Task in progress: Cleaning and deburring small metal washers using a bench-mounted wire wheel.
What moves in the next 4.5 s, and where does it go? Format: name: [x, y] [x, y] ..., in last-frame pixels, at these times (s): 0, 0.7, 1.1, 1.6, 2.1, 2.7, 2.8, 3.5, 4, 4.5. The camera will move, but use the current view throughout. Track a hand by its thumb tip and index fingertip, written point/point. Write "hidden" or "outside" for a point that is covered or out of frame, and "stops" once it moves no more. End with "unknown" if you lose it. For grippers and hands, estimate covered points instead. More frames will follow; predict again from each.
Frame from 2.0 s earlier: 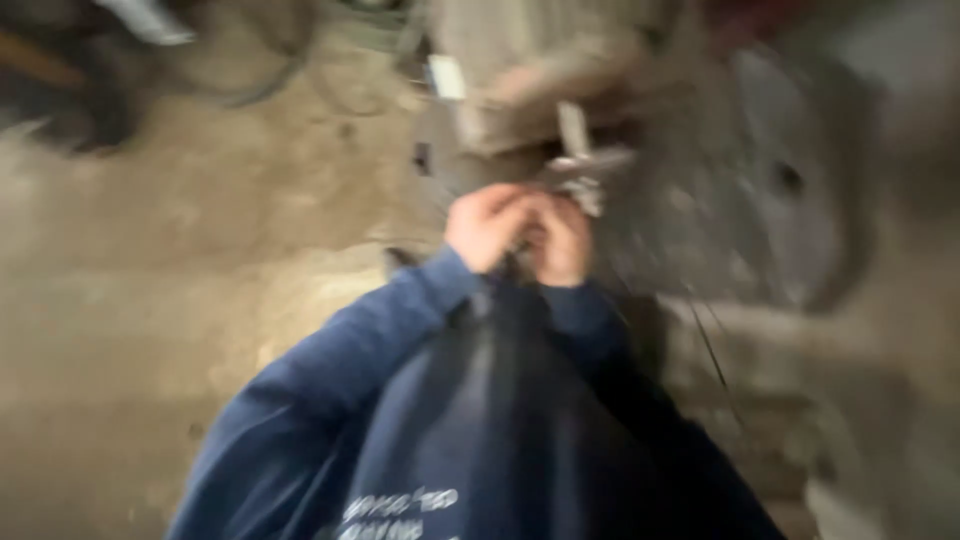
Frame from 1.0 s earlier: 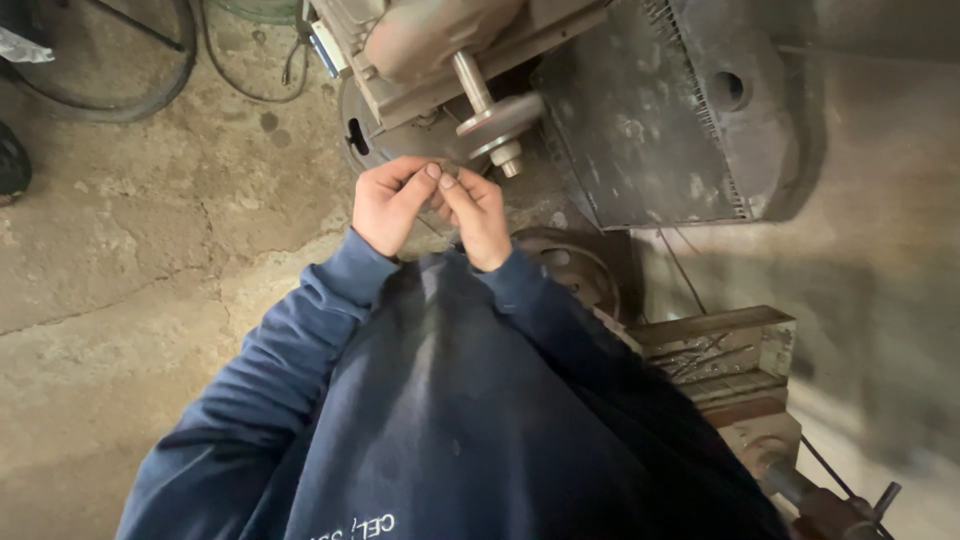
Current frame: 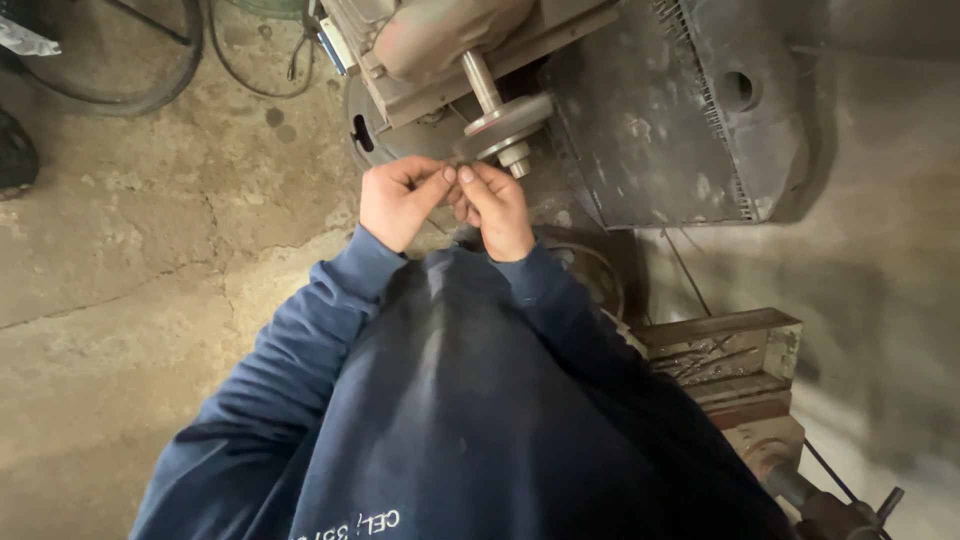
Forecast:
small metal washer: [456, 165] [461, 159] [454, 173] [454, 161] [461, 158] [452, 164] [453, 159] [466, 160] [463, 156] [388, 238]
left hand: [448, 175]/[452, 173] [455, 172]/[456, 159] [441, 173]/[448, 170] [447, 178]/[451, 168] [453, 168]/[458, 164] [443, 169]/[444, 169] [447, 173]/[450, 169] [455, 165]/[455, 163] [453, 162]/[456, 163] [376, 255]/[385, 238]
right hand: [466, 171]/[450, 178] [472, 163]/[458, 158] [451, 191]/[444, 203] [467, 170]/[451, 175] [469, 167]/[454, 159] [464, 173]/[451, 176] [466, 167]/[454, 163] [474, 168]/[461, 175] [471, 161]/[461, 174] [391, 246]/[404, 253]

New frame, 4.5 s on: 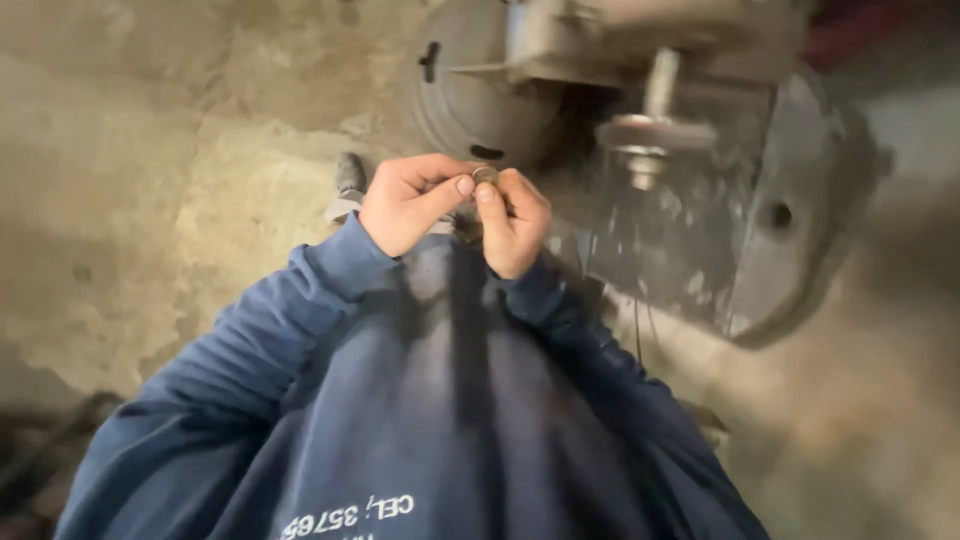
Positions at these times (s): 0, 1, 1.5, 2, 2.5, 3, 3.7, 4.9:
small metal washer: [485, 175] outside outside outside outside hidden hidden hidden
small metal washer: hidden hidden hidden hidden hidden outside outside [379, 224]
left hand: [468, 185]/[481, 174] outside outside outside outside outside outside [368, 242]/[384, 235]
right hand: [482, 184]/[486, 198] outside outside outside outside outside outside [388, 227]/[378, 225]

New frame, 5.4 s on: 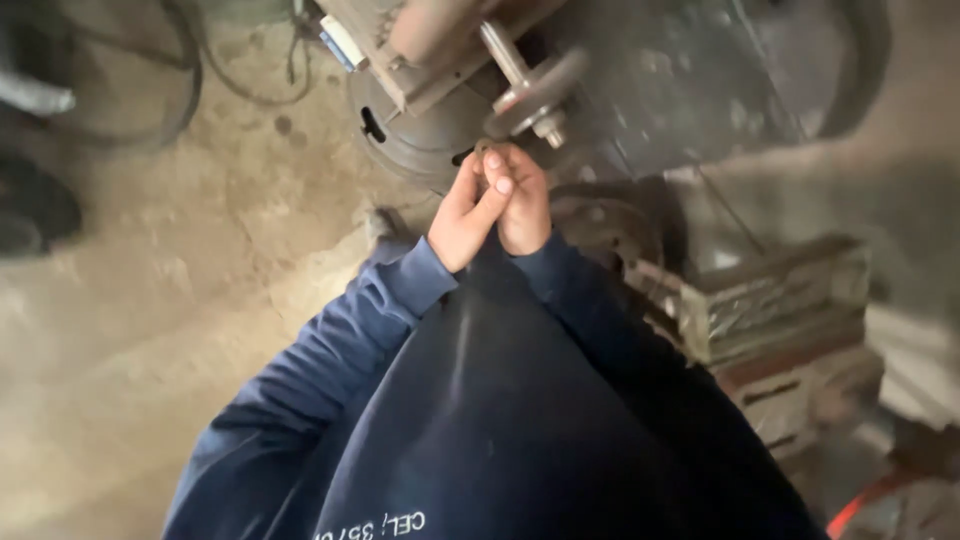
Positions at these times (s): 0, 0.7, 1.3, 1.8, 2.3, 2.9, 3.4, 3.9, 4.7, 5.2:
small metal washer: [483, 148] [502, 125] [496, 139] [502, 144] [489, 160] [498, 139] [496, 138] [493, 138] [482, 150] [493, 137]
left hand: [508, 184]/[496, 147] [530, 169]/[508, 130] [521, 179]/[507, 146] [496, 159]/[513, 146] [485, 171]/[493, 175] [505, 160]/[501, 135] [503, 158]/[501, 139] [498, 157]/[495, 133] [473, 151]/[491, 159] [508, 158]/[501, 135]
right hand: [492, 157]/[482, 163] [470, 157]/[466, 163] [513, 148]/[502, 151] [510, 153]/[495, 155] [495, 172]/[492, 184] [511, 142]/[495, 149] [509, 143]/[494, 142] [506, 142]/[490, 139] [488, 161]/[485, 175] [503, 142]/[496, 158]

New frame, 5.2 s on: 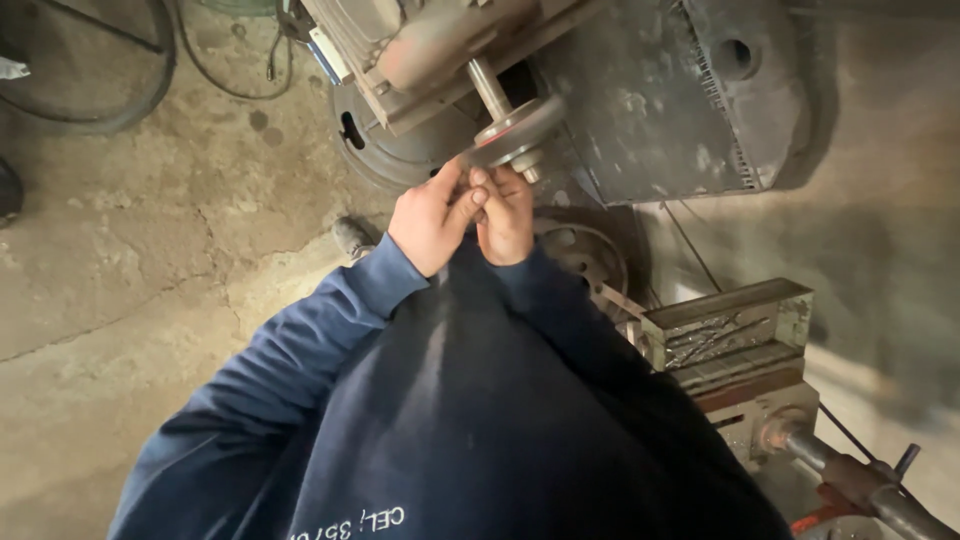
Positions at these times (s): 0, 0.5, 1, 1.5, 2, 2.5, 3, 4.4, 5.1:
small metal washer: [468, 168] [469, 171] [477, 173] [457, 181] [468, 172] [475, 175] [460, 189] [463, 197] [451, 198]
left hand: [481, 190]/[475, 167] [480, 192]/[461, 179] [476, 194]/[481, 179] [450, 186]/[462, 195] [475, 197]/[467, 185] [493, 210]/[472, 183] [450, 187]/[467, 182] [461, 214]/[466, 183] [442, 204]/[442, 199]
right hand: [478, 173]/[469, 187] [483, 177]/[468, 184] [484, 184]/[472, 189] [459, 191]/[450, 200] [481, 174]/[471, 180] [486, 181]/[472, 183] [476, 184]/[456, 193] [471, 198]/[473, 190] [459, 198]/[459, 200]

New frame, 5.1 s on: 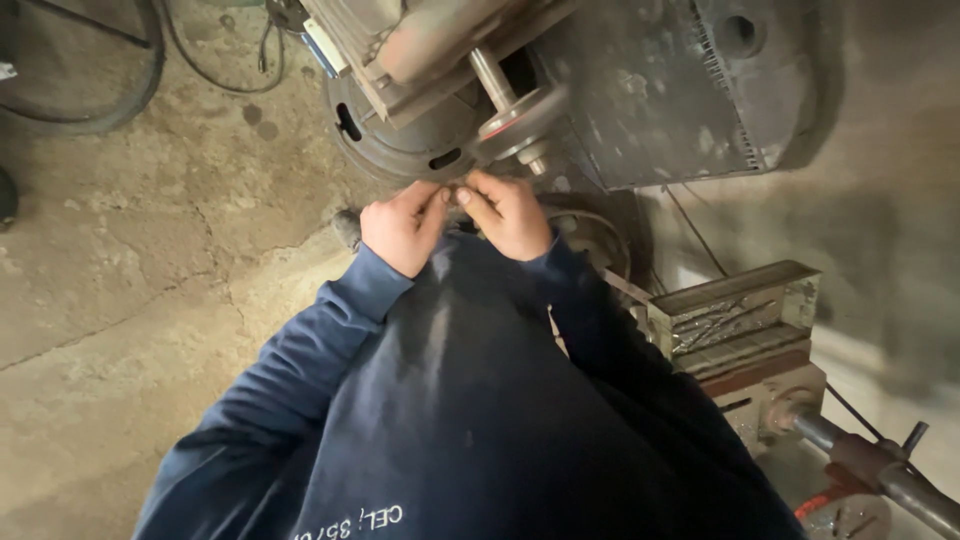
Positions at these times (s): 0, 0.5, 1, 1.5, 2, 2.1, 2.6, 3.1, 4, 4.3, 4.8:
small metal washer: [453, 191] [471, 163] [476, 166] [471, 171] [459, 194] [458, 187] [478, 165] [479, 163] [462, 166] [466, 159] [479, 161]
left hand: [443, 197]/[443, 192] [479, 197]/[476, 158] [475, 185]/[468, 167] [467, 193]/[466, 158] [449, 200]/[449, 194] [450, 188]/[457, 184] [487, 195]/[485, 166] [488, 194]/[477, 155] [454, 165]/[464, 154] [456, 173]/[472, 171] [475, 166]/[473, 168]
right hand: [461, 190]/[461, 192] [483, 168]/[467, 174] [491, 165]/[475, 160] [483, 174]/[468, 173] [463, 203]/[462, 204] [454, 203]/[450, 197] [491, 165]/[480, 174] [491, 161]/[476, 163] [459, 177]/[452, 166] [479, 166]/[467, 176] [489, 160]/[476, 166]

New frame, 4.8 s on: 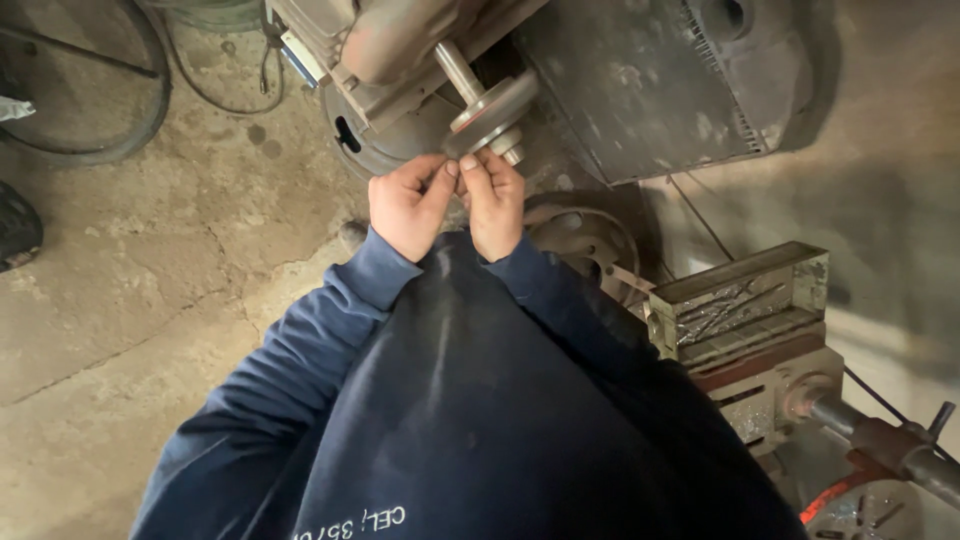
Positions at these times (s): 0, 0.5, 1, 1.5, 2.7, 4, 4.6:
small metal washer: [458, 159] [452, 158] [442, 168] [454, 159] [443, 166] [120, 521] hidden
left hand: [452, 164]/[451, 167] [445, 167]/[446, 166] [435, 168]/[442, 167] [446, 167]/[452, 164] [425, 169]/[430, 169] [137, 522]/[123, 488] outside
right hand: [469, 158]/[457, 165] [464, 160]/[451, 167] [448, 177]/[443, 184] [467, 159]/[460, 176] [458, 169]/[446, 189] [133, 517]/outside outside

